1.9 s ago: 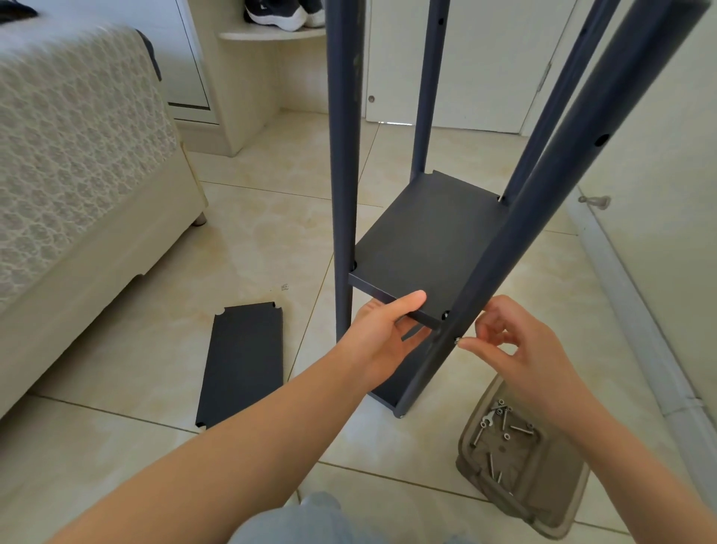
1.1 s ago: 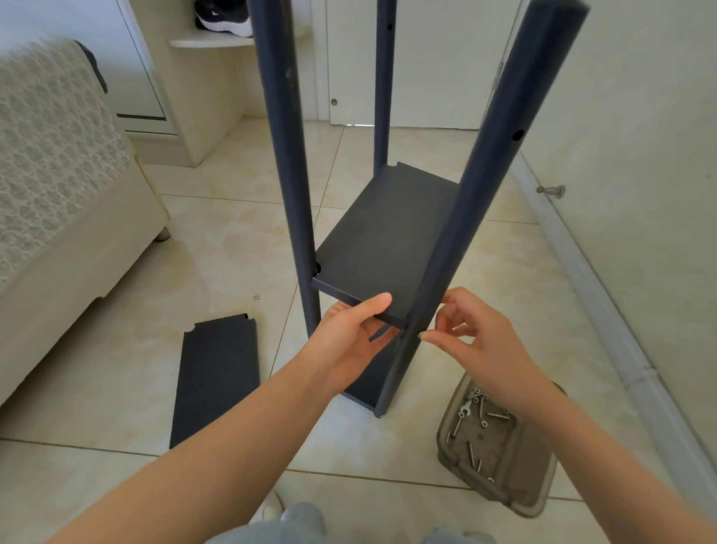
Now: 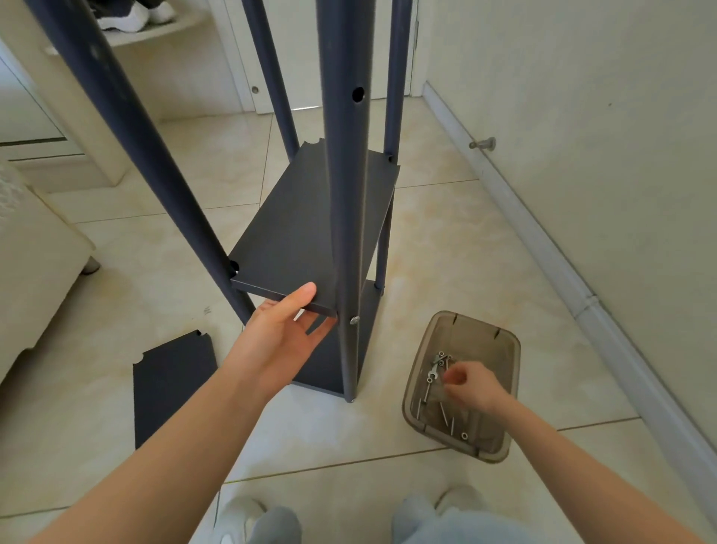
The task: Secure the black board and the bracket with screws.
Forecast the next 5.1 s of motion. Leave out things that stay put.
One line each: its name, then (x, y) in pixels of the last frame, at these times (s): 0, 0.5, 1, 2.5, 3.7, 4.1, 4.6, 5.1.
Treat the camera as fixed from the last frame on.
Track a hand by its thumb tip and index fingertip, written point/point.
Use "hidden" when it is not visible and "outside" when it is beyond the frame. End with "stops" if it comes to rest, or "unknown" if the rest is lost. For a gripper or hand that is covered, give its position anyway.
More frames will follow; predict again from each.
black shelf rack with four poles: (314, 230) (310, 231) (312, 231) (310, 228) (263, 224) (216, 227) (118, 270) (98, 352)
left hand: (316, 287)/(321, 280) (312, 290)/(314, 284) (313, 288)/(316, 280) (323, 286)/(325, 280) (278, 284)/(290, 273) (227, 280)/(246, 268) (155, 322)/(169, 309) (123, 401)/(139, 388)
right hand: (448, 388)/(443, 381) (443, 389)/(429, 378) (437, 383)/(435, 382) (358, 326)/(351, 279) (304, 303)/(333, 304) (253, 288)/(285, 280) (135, 318)/(113, 329) (105, 402)/(116, 401)

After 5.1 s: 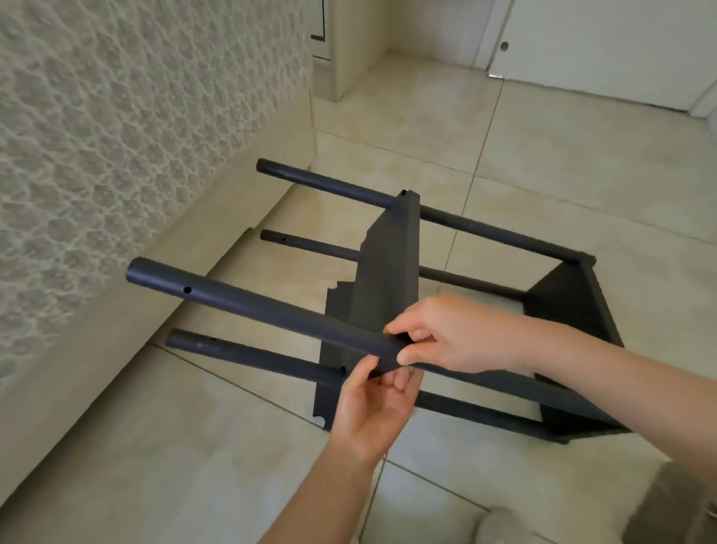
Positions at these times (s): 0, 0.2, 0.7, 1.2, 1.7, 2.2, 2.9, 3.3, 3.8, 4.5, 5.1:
black shelf rack with four poles: (387, 292) (374, 310) (371, 317) (375, 312) (380, 310) (383, 305) (383, 304) (387, 305) (390, 300) stops
left hand: (397, 358)/(401, 347) (384, 374)/(385, 371) (371, 382)/(386, 371) (363, 400)/(358, 370) (374, 393)/(359, 340) (373, 388)/(357, 386) (378, 387)/(361, 373) (369, 369)/(365, 357) (394, 389)/(401, 307) (389, 384)/(401, 314) (388, 389)/(406, 317)
right hand: (388, 353)/(387, 354) (374, 370)/(374, 371) (369, 383)/(356, 360) (379, 378)/(379, 318) (376, 382)/(384, 323) (378, 375)/(383, 317) (383, 374)/(382, 325) (395, 348)/(386, 335) (421, 336)/(403, 324) (400, 345)/(392, 342) (376, 252)/(383, 272)

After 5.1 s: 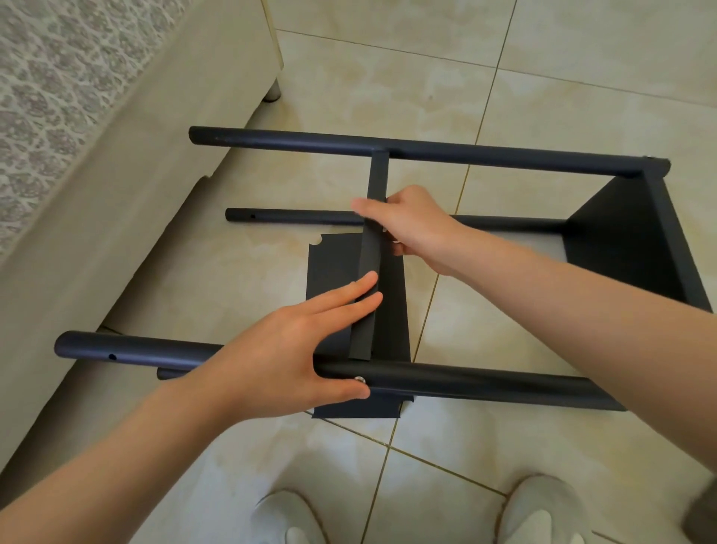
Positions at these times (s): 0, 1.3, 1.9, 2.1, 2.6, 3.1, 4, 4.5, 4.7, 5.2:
right hand: (354, 197)/(367, 223) (402, 147)/(411, 139) (411, 188)/(397, 185) (407, 285)/(388, 278) (390, 333)/(388, 332) (374, 337)/(370, 344) (367, 357)/(357, 359) (364, 352)/(357, 361) (362, 356)/(357, 366) (363, 358)/(360, 368)

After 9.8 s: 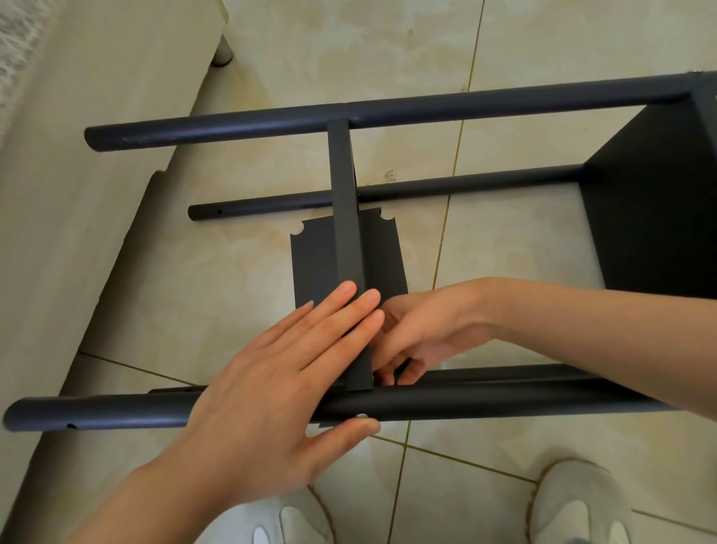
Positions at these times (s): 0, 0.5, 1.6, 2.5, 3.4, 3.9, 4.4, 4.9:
black shelf rack with four poles: (350, 256) (348, 255) (352, 282) (351, 288) (572, 161) hidden hidden hidden
left hand: (377, 419)/(378, 310) (378, 418)/(376, 308) (341, 423)/(357, 397) (273, 386)/(273, 380) unknown
right hand: (362, 373)/(357, 385) (362, 374)/(355, 385) (397, 404)/(375, 388) (430, 402)/(395, 382) outside unknown

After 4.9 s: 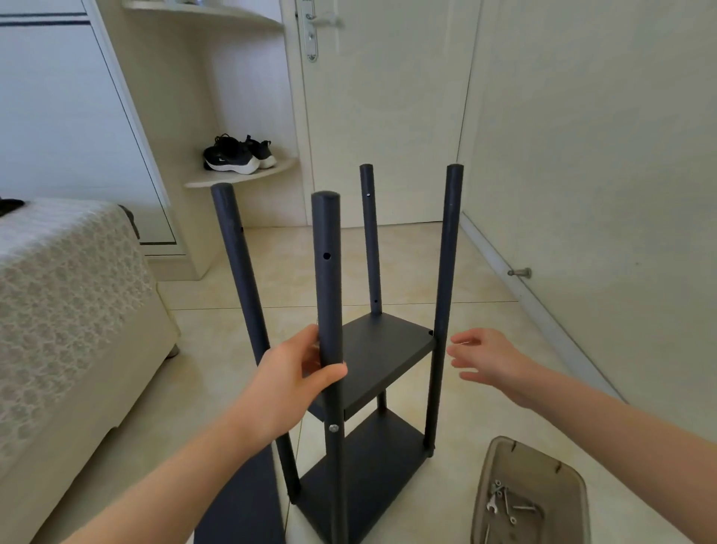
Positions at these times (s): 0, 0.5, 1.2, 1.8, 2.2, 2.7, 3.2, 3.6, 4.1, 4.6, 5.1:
black shelf rack with four poles: (364, 361) (372, 369) (385, 370) (349, 374) (350, 378) (346, 373) (342, 377) stops
left hand: (344, 363)/(340, 338) (343, 389)/(345, 367) (296, 368)/(302, 333) (234, 372)/(231, 337) (265, 406)/(249, 411) (382, 421)/(400, 383) (376, 423)/(413, 369) (368, 425)/(406, 366) (368, 430)/(406, 370) (368, 429)/(410, 369) (372, 423)/(413, 373)
right hand: (449, 349)/(453, 341) (475, 323)/(487, 310) (482, 331)/(487, 320) (429, 368)/(435, 323) (433, 375)/(433, 338) (437, 379)/(438, 361) (440, 383)/(438, 363) (439, 378)/(436, 363) (431, 389)/(428, 371) (428, 389)/(427, 366) (427, 386)/(425, 363)

